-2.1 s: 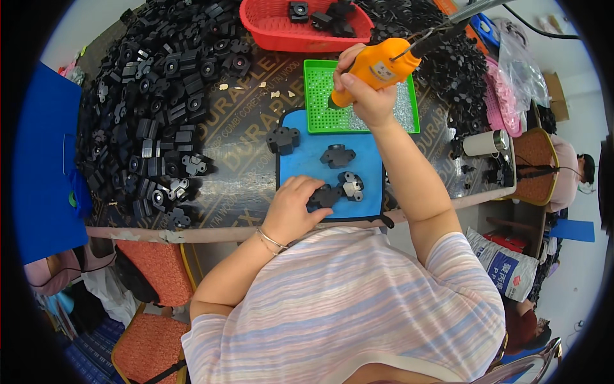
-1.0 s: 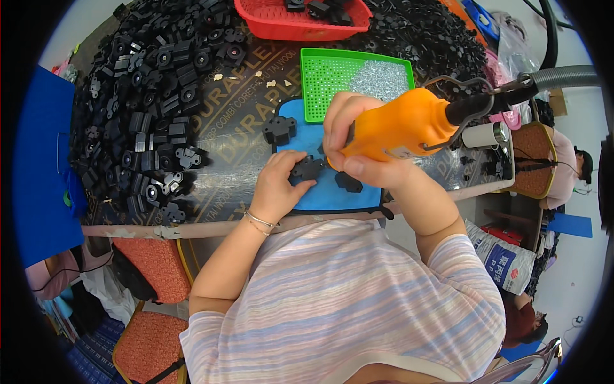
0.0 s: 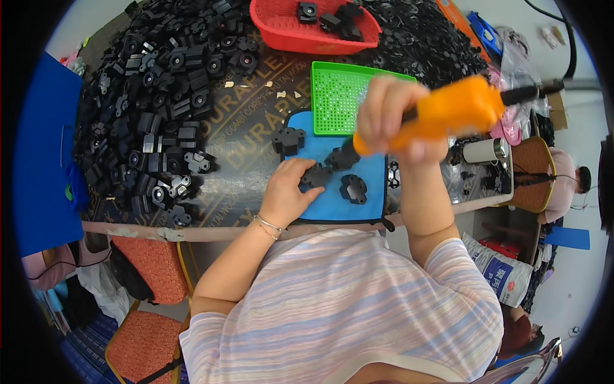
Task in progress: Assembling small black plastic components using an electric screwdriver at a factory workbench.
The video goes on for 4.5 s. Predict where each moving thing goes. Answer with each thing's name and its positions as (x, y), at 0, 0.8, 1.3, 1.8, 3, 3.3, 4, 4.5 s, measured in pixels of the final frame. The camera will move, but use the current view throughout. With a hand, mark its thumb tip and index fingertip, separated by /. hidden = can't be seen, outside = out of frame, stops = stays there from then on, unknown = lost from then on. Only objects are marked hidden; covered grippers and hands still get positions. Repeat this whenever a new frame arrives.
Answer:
orange electric screwdriver: (434, 115) (382, 78) (415, 120) (378, 142) (441, 118) (418, 82) (396, 74) (441, 155)
black plastic housing: (316, 177) (318, 175) (316, 176) (310, 180) (310, 173) (306, 162) stops
black plastic housing: (353, 189) (353, 189) (353, 189) (353, 189) (353, 189) (360, 191) (334, 188) (336, 188)
left hand: (319, 189)/(313, 164) (320, 190)/(314, 164) (318, 188)/(314, 163) (321, 189)/(316, 168) (311, 186)/(306, 155) (350, 204)/(368, 180) (333, 202)/(327, 171) (331, 201)/(327, 173)
right hand: (415, 160)/(389, 131) (346, 88)/(348, 76) (374, 153)/(359, 125) (325, 188)/(316, 160) (417, 142)/(399, 113) (382, 85)/(386, 70) (365, 77)/(370, 66) (404, 190)/(393, 159)

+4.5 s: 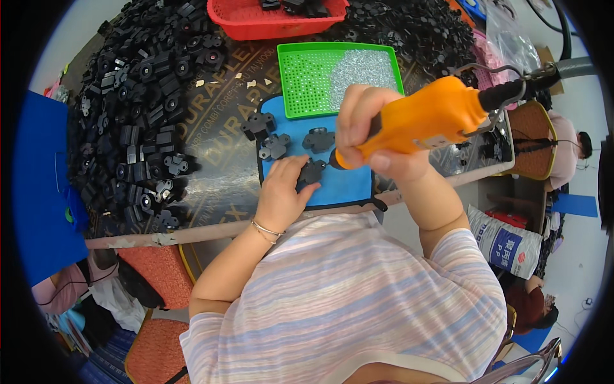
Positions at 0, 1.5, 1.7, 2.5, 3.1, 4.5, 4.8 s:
orange electric screwdriver: (413, 123) (359, 47) (358, 47) (374, 136) (342, 158) (414, 117) (414, 118)
black plastic housing: (258, 126) (258, 126) (258, 126) (258, 126) (258, 126) (268, 137) (272, 129)
black plastic housing: (274, 147) (274, 147) (274, 147) (274, 147) (274, 147) (287, 162) (274, 147)
black plastic housing: (310, 173) hidden hidden (303, 181) (297, 188) (302, 187) (295, 174)
right hand: (371, 168)/(356, 134) (322, 57)/(324, 45) (319, 59)/(324, 47) (321, 196)/(311, 163) (302, 213)/(292, 184) (385, 140)/(381, 118) (384, 142)/(379, 118)

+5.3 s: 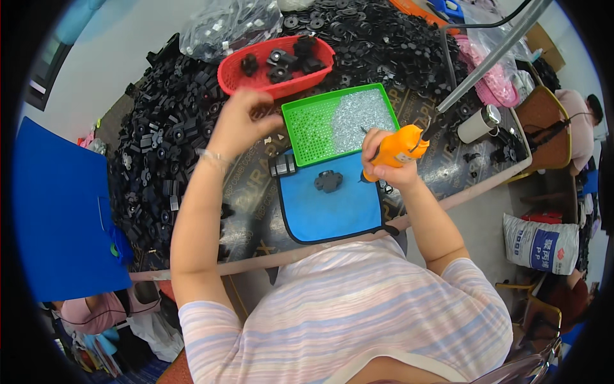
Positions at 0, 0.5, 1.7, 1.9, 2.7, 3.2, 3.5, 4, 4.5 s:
orange electric screwdriver: (397, 150) (396, 151) (402, 155) (398, 147) (395, 147) (388, 154) (388, 148) (386, 142) (410, 137)
black plastic housing: (282, 165) (327, 198) hidden hidden hidden hidden hidden hidden hidden
black plastic housing: hidden hidden hidden hidden hidden hidden (247, 152) (283, 203) (316, 204)
left hand: (273, 126)/(264, 101) (325, 216)/(326, 186) (233, 68)/(277, 40) (117, 371)/(255, 344) (203, 191)/(213, 159) (242, 125)/(231, 103) (250, 161)/(245, 139) (299, 211)/(283, 188) (288, 178)/(265, 161)
right hand: (372, 175)/(368, 157) (368, 175)/(366, 158) (370, 178)/(371, 159) (368, 175)/(367, 157) (371, 171)/(368, 153) (364, 176)/(363, 157) (363, 172)/(364, 153) (357, 164)/(358, 144) (373, 174)/(389, 116)

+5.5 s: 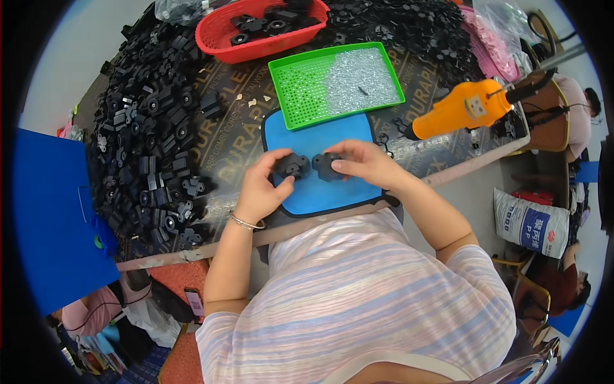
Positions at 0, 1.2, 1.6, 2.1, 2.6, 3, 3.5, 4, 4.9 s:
black plastic housing: (328, 166) (346, 166) (341, 167) (341, 167) (341, 167) (333, 168) (335, 166) (333, 170) (342, 164)
black plastic housing: (293, 167) (299, 167) (302, 169) (305, 173) hidden hidden hidden hidden (306, 173)
flat black cover plate: hidden hidden hidden (395, 151) (365, 187) (337, 164) (338, 160) (334, 166) (342, 161)
left hand: (290, 180)/(286, 151) (305, 193)/(293, 159) (303, 188)/(296, 152) (308, 191)/(302, 158) (324, 200)/(320, 169) (331, 177)/(333, 155) (333, 170)/(334, 152) (335, 178)/(331, 152) (307, 195)/(300, 158)
right hand: (333, 165)/(325, 155) (348, 185)/(339, 168) (361, 188)/(349, 152) (384, 163)/(390, 138) (377, 187)/(372, 180) (346, 166)/(341, 156) (358, 164)/(353, 155) (357, 172)/(350, 161) (339, 162)/(342, 145)

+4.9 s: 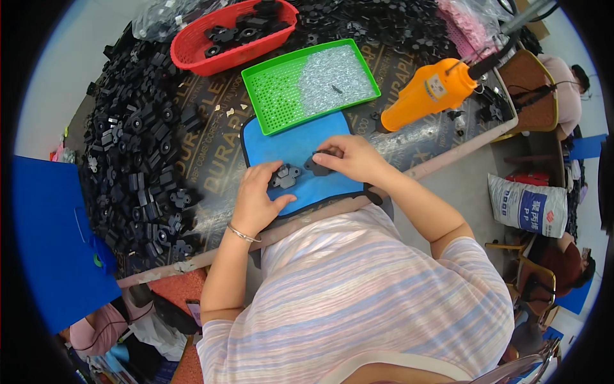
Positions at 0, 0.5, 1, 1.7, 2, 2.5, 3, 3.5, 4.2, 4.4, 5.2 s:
black plastic housing: (321, 164) (323, 161) (323, 161) hidden hidden hidden hidden (324, 161) (330, 152) (329, 154) (326, 136)
black plastic housing: (285, 177) (284, 177) (291, 177) (285, 190) (286, 185) (285, 184) (274, 190) (267, 155) (282, 164) (289, 153) (295, 149)
black plastic housing: (192, 119) (192, 119) (192, 119) (192, 119) (192, 119) (192, 119) (192, 119) (192, 119) (192, 119) (192, 119) (210, 123)
flat black cover plate: (321, 161) (323, 159) (323, 159) hidden hidden hidden hidden (322, 159) (327, 150) (326, 152) (326, 134)
flat black cover plate: hidden (395, 139) (354, 187) (290, 185) (289, 181) (287, 180) (275, 188) (267, 153) (283, 162) (290, 152) (295, 146)
left hand: (291, 199)/(280, 163) (290, 195)/(278, 167) (295, 193)/(283, 167) (292, 211)/(280, 170) (300, 198)/(283, 168) (299, 199)/(279, 167) (293, 203)/(269, 171) (293, 169)/(297, 149) (293, 184)/(277, 145) (300, 173)/(286, 142) (217, 142)/(204, 107)
right hand: (319, 162)/(321, 146) (381, 144)/(393, 136) (363, 181)/(362, 174) (299, 177)/(294, 173) (301, 173)/(297, 170) (300, 170)/(295, 167) (289, 184)/(301, 172) (327, 164)/(329, 140) (328, 143)/(325, 131) (323, 167)/(323, 136) (376, 194)/(375, 179)

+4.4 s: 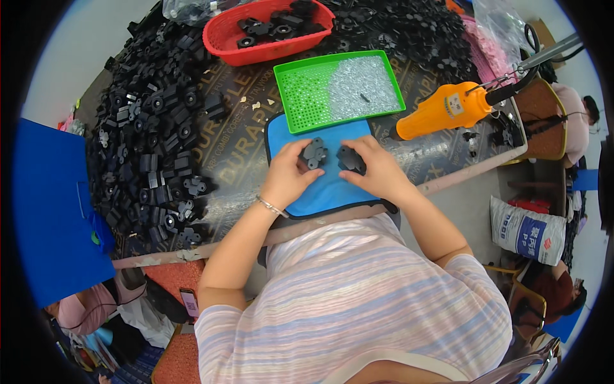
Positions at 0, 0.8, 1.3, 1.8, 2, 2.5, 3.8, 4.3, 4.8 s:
black plastic housing: (351, 159) (352, 141) stops
black plastic housing: (215, 106) (238, 112) (307, 191) (318, 189) (315, 188) (313, 186) (313, 190) (314, 186) (315, 183)
flat black cover plate: (349, 157) (352, 139) stops
flat black cover plate: hidden hidden hidden hidden (388, 52) (411, 61) (319, 187) (317, 182) (317, 180)
left hand: (319, 174)/(309, 142) (241, 132)/(233, 95) (299, 209)/(305, 175) (308, 203)/(314, 175) (308, 201)/(310, 173) (314, 202)/(309, 172) (318, 202)/(311, 177) (317, 202)/(309, 175) (317, 200)/(308, 172)
right hand: (343, 172)/(347, 141) (392, 204)/(393, 189) (420, 86)/(424, 79) (381, 56)/(378, 40) (384, 57)/(382, 47) (400, 63)/(409, 58) (334, 187)/(316, 180) (329, 178)/(315, 170) (325, 174)/(314, 168)

